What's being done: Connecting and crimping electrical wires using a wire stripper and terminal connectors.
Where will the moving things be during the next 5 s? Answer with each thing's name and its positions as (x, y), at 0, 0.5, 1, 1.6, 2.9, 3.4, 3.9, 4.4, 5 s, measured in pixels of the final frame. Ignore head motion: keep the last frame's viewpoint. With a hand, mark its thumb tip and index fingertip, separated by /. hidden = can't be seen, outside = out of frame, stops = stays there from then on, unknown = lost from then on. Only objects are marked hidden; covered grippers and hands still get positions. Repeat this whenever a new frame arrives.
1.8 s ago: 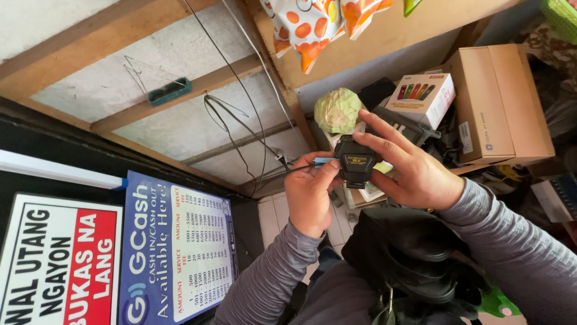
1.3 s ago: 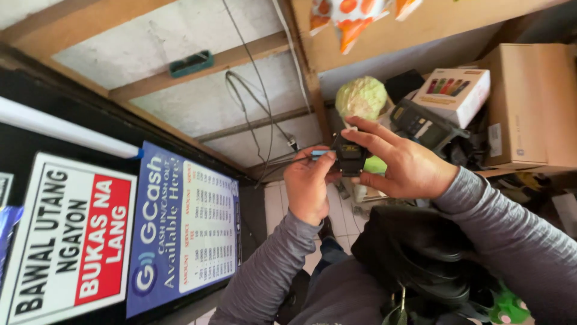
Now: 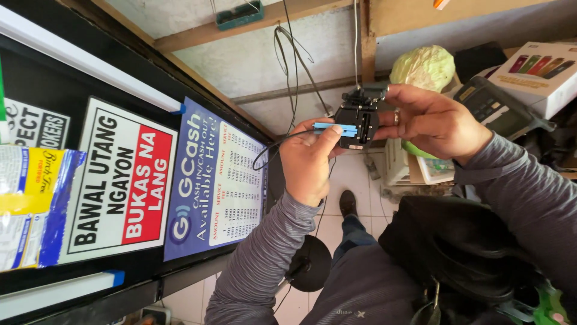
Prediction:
black fiber cleaver: (358, 119) (379, 126) outside (465, 171) hidden hidden hidden (481, 164) (481, 164)
blue plastic fiber holder: (337, 129) (361, 140) (361, 159) (376, 166) (452, 143) (429, 122) (424, 125) stops
thin black cable: (284, 138) (317, 139) (333, 157) (342, 169) (422, 157) (377, 141) (381, 135) (393, 165) (488, 210)
small blue connector cap: hidden hidden hidden hidden (433, 151) (390, 131) (393, 125) (411, 159) (517, 223)
left hand: (335, 128)/(331, 121) (350, 143)/(356, 141) (354, 157)/(357, 157) (367, 165)/(371, 162) (425, 161)/(420, 161) (376, 149)/(372, 151) (380, 145)/(378, 147) (418, 184)/(404, 178) (483, 214)/(464, 208)
right hand: (408, 133)/(382, 96) (393, 129)/(385, 119) outside (470, 163)/(482, 159) (446, 153)/(439, 142) (426, 129)/(429, 116) (409, 137)/(405, 131) (480, 241)/(467, 222) (502, 288)/(490, 255)

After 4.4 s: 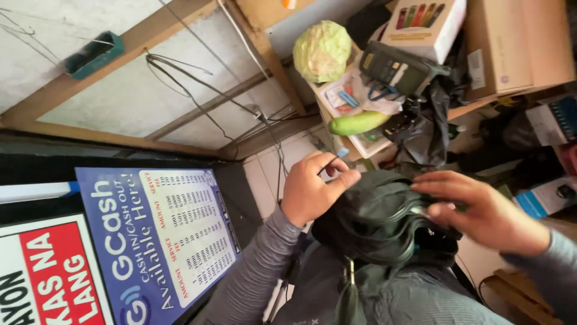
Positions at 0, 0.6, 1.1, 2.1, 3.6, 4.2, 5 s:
thin black cable: (327, 165) (430, 179) (446, 176) (413, 161) (385, 168) (378, 174) (377, 172)
small blue connector cap: (343, 153) (459, 183) (476, 175) (427, 151) (389, 156) (381, 164) (379, 163)
thin metal pick tool: hidden hidden hidden hidden (419, 173) (406, 184) (403, 179)
left hand: (357, 177)/(343, 174) (427, 186)/(408, 184) (445, 184)/(429, 186) (420, 170)/(422, 179) (387, 168)/(399, 155) (382, 175)/(379, 164) (378, 174)/(379, 165)
right hand: (435, 204)/(419, 188) (466, 254)/(446, 224) (462, 220)/(441, 198) (458, 224)/(459, 210) (432, 190)/(433, 175) (423, 199)/(424, 189) (419, 206)/(411, 184)

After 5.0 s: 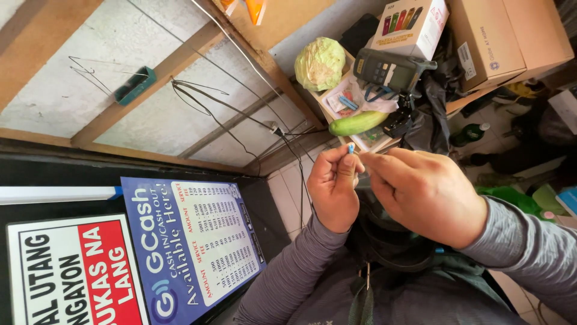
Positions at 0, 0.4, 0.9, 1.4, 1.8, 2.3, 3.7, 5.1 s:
thin black cable: (350, 156) (345, 155) (348, 155) (342, 152) (334, 145) (321, 131) (259, 165) (381, 161)
small blue connector cap: (351, 148) (346, 147) (351, 146) (347, 144) (353, 150) (337, 127) hidden hidden
thin metal pick tool: (360, 153) (376, 150) (371, 133) (367, 134) (375, 141) (360, 117) hidden hidden
left hand: (351, 158)/(352, 150) (345, 157)/(346, 145) (353, 159)/(347, 155) (339, 152)/(350, 155) (341, 154)/(353, 164) (327, 137)/(329, 143) (262, 165)/(262, 166) (380, 165)/(373, 165)
right hand: (375, 175)/(366, 157) (380, 160)/(372, 143) (357, 150)/(355, 147) (354, 149)/(344, 144) (358, 152)/(346, 150) (342, 131)/(340, 130) (334, 107)/(342, 103) (399, 177)/(402, 166)

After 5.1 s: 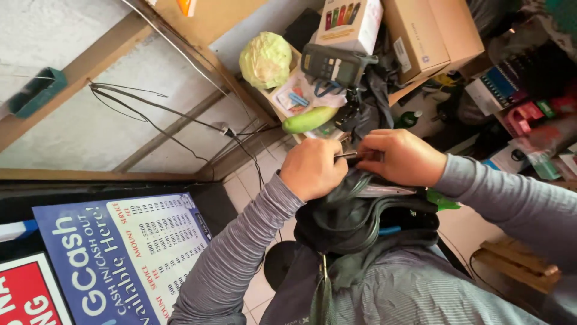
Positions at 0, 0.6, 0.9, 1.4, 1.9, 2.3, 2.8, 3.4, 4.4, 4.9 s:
thin black cable: (343, 155) (352, 179) (331, 178) (308, 184) (314, 192) (310, 184) (314, 188) (319, 195) (317, 220) (322, 208)
left hand: (343, 160)/(336, 161) (355, 181)/(353, 178) (354, 185)/(342, 181) (337, 190)/(322, 183) (334, 195)/(330, 191) (330, 186)/(325, 184) (334, 190)/(327, 188) (346, 218)/(340, 195) (344, 239)/(344, 231) (353, 226)/(354, 216)
right hand: (363, 170)/(364, 159) (394, 185)/(391, 171) (390, 184)/(400, 177) (381, 194)/(395, 185) (389, 201)/(397, 192) (388, 191)/(387, 180) (393, 198)/(393, 193) (384, 176)/(392, 179) (399, 206)/(396, 201) (406, 200)/(402, 188)

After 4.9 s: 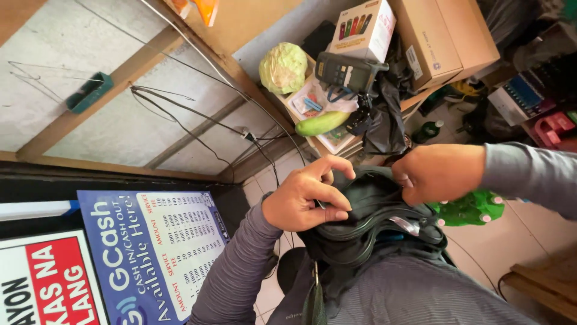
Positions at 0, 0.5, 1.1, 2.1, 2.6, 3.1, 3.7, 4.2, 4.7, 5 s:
thin black cable: (317, 202) (322, 209) (270, 168) (306, 170) (320, 169) (298, 149) (323, 137) (355, 143) stops
blue-handled wire stripper: hidden hidden hidden hidden hidden (406, 225) (477, 150) (419, 70) (415, 71) (414, 72)
left hand: (346, 220)/(347, 210) (346, 221)/(348, 214) (297, 181)/(295, 163) (323, 174)/(318, 170) (337, 174)/(331, 171) (308, 156)/(313, 155) (319, 149)/(323, 137) (346, 159)/(343, 153) (345, 164)/(341, 153) (345, 164)/(341, 153)
right hand: (403, 201)/(401, 191) (405, 213)/(402, 212) (332, 166)/(351, 171) (406, 241)/(387, 212) (407, 220)/(376, 204) (427, 244)/(421, 231) (535, 106)/(433, 100) (494, 8)/(413, 19) (492, 10)/(419, 23) (491, 16)/(417, 24)

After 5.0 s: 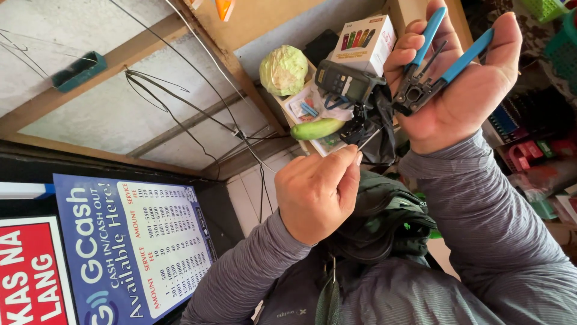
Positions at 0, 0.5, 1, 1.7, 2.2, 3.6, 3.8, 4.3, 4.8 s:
thin black cable: (366, 142) (365, 139) (362, 136) (362, 135) (366, 135) (345, 148) (342, 147) (321, 143) (289, 176)
blue-handled wire stripper: (429, 74) (425, 73) (410, 78) (404, 84) (406, 88) (374, 108) (370, 107) (334, 99) (332, 63)
left hand: (356, 160)/(354, 148) (355, 157)/(352, 145) (352, 153)/(351, 142) (354, 151)/(351, 142) (358, 153)/(356, 144) (348, 152)/(342, 149) (348, 149)/(339, 150) (331, 140)/(324, 145) (290, 183)/(288, 189)
right hand: (513, 23)/(440, 24) (510, 23)/(434, 25) (502, 21)/(424, 24) (496, 29)/(417, 31) (494, 34)/(417, 33) (457, 61)/(383, 49) (449, 58)/(378, 47) (365, 42)/(337, 52) outside/(342, 15)

